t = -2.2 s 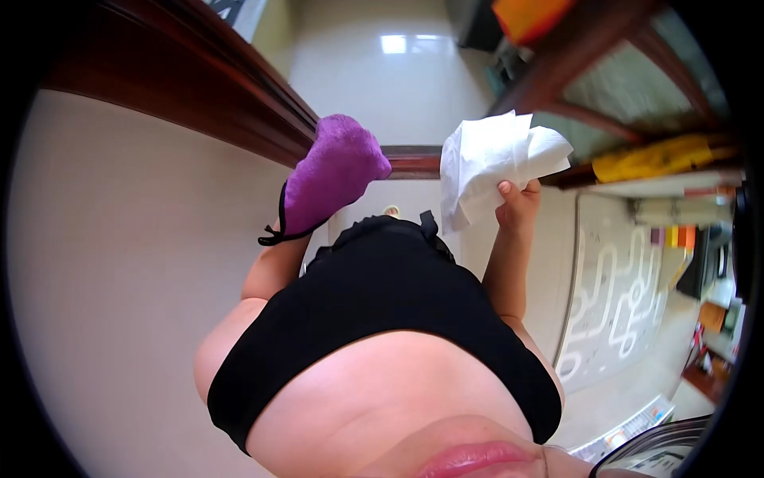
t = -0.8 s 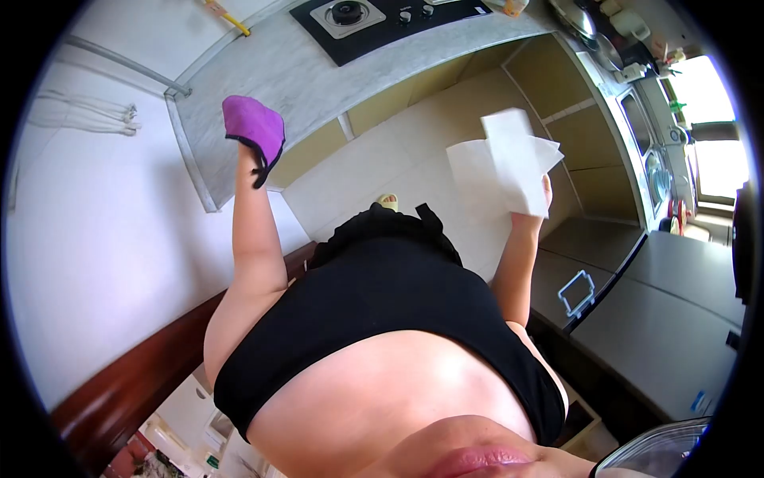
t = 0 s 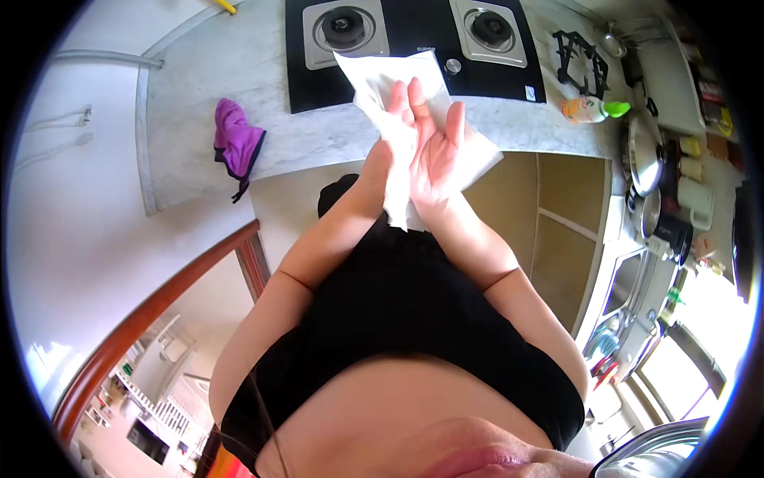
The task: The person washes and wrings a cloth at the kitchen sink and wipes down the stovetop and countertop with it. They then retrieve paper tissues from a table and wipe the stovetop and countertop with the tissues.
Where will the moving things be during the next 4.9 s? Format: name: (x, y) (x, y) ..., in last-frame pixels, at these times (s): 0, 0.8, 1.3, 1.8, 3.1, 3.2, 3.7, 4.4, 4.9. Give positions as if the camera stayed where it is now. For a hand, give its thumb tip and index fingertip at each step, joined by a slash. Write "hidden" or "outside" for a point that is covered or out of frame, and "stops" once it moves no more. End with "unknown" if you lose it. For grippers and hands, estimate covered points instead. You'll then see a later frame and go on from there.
white paper tissues: (412, 125) (485, 81) (485, 67) (509, 74) (456, 36) (451, 29) (458, 8) (494, 71) (485, 64)
left hand: (407, 134)/(423, 104) (456, 65)/(466, 63) (478, 83)/(476, 64) (527, 137)/(516, 85) (307, 152)/(308, 169) stops
right hand: (467, 110)/(413, 87) (490, 77)/(478, 56) (540, 90)/(523, 53) (511, 68)/(517, 53) (452, 27)/(465, 18) (449, 21)/(465, 15) outside/(470, 0) (491, 71)/(485, 56) (479, 69)/(477, 54)

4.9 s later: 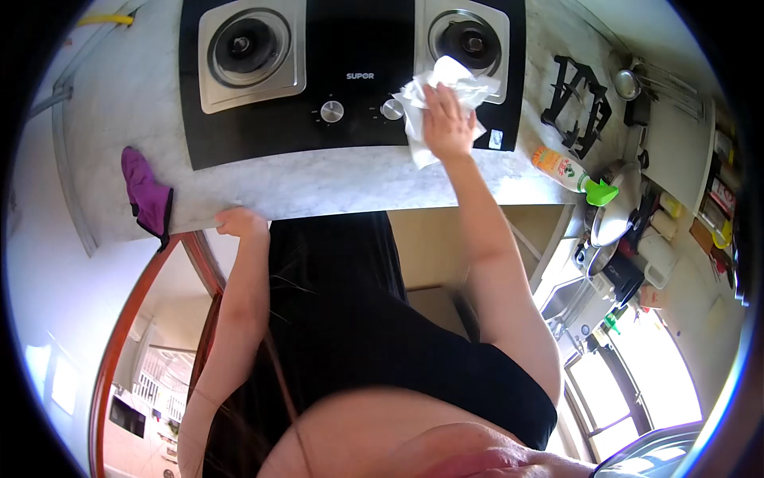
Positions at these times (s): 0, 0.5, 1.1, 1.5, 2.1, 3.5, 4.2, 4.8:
white paper tissues: (442, 105) (437, 98) (514, 54) outside outside (189, 81) (200, 98) (301, 41)
right hand: (431, 111)/(433, 88) (426, 108)/(431, 87) (500, 49)/(506, 30) outside outside (178, 78)/(164, 68) (205, 110)/(196, 84) (293, 45)/(286, 36)

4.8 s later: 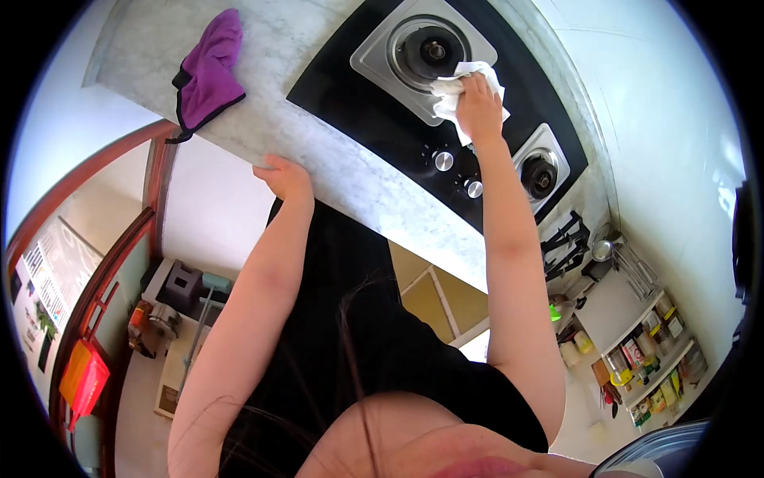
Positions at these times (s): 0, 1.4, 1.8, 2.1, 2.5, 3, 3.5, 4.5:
white paper tissues: (469, 96) (394, 113) (366, 106) (431, 192) (491, 200) (508, 150) (540, 126) (489, 228)
left hand: (266, 156)/(257, 167) (271, 158)/(261, 168) (279, 180)/(277, 163) (270, 190)/(272, 172) (272, 197)/(278, 182) (269, 191)/(270, 176) (270, 158)/(264, 165) (283, 174)/(273, 155)
right hand: (463, 93)/(463, 79) (372, 116)/(398, 102) (358, 125)/(361, 102) (434, 205)/(439, 188) (482, 201)/(495, 193) (504, 147)/(521, 136) (537, 100)/(551, 92) (477, 217)/(492, 220)

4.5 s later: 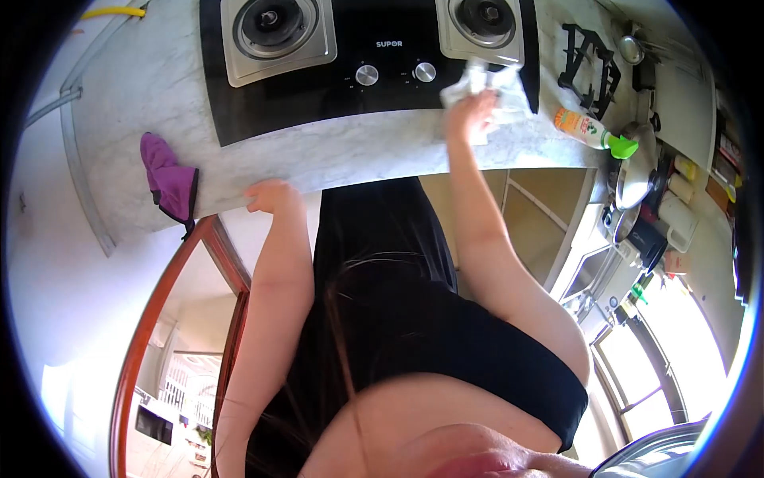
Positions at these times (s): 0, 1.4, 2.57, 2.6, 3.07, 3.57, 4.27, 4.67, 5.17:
white paper tissues: (487, 98) (202, 171) (199, 159) (204, 165) (419, 121) (379, 131) (535, 121) (569, 123) (591, 132)
spray bottle with green trigger: (589, 130) (589, 130) (589, 130) (589, 130) (589, 130) (589, 130) (589, 130) (601, 125) (619, 134)
left hand: (277, 195)/(261, 188) (272, 186)/(255, 185) (285, 335)/(280, 335) (284, 332)/(279, 331) (255, 282)/(241, 275) (266, 257)/(248, 246) (405, 178)/(373, 157) (496, 156)/(475, 133) (518, 145)/(498, 122)
right hand: (465, 96)/(484, 88) (230, 181)/(207, 179) (209, 184)/(194, 173) (218, 191)/(202, 181) (413, 150)/(405, 130) (372, 159)/(372, 132) (528, 144)/(528, 126) (564, 138)/(570, 124) (589, 139)/(596, 131)

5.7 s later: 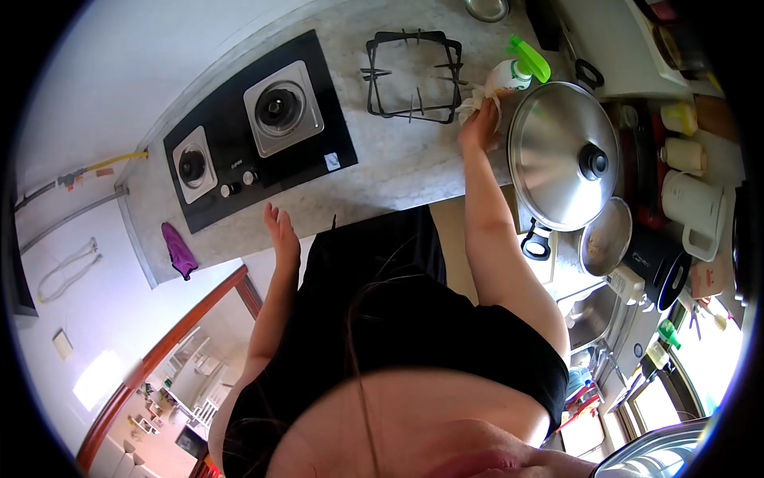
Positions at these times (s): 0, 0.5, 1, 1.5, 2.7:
white paper tissues: (479, 109) (471, 100) (450, 108) (365, 90) (311, 123)
black metal burner grate: (414, 75) (414, 75) (410, 71) (319, 83) (274, 111)
left hand: (283, 213)/(270, 204) (289, 214)/(274, 205) (274, 243)/(262, 239) (259, 249)/(248, 246) (247, 254)/(241, 252)
right hand: (477, 111)/(486, 98) (469, 112)/(479, 107) (449, 99)/(464, 95) (361, 90)/(377, 84) (306, 115)/(317, 107)

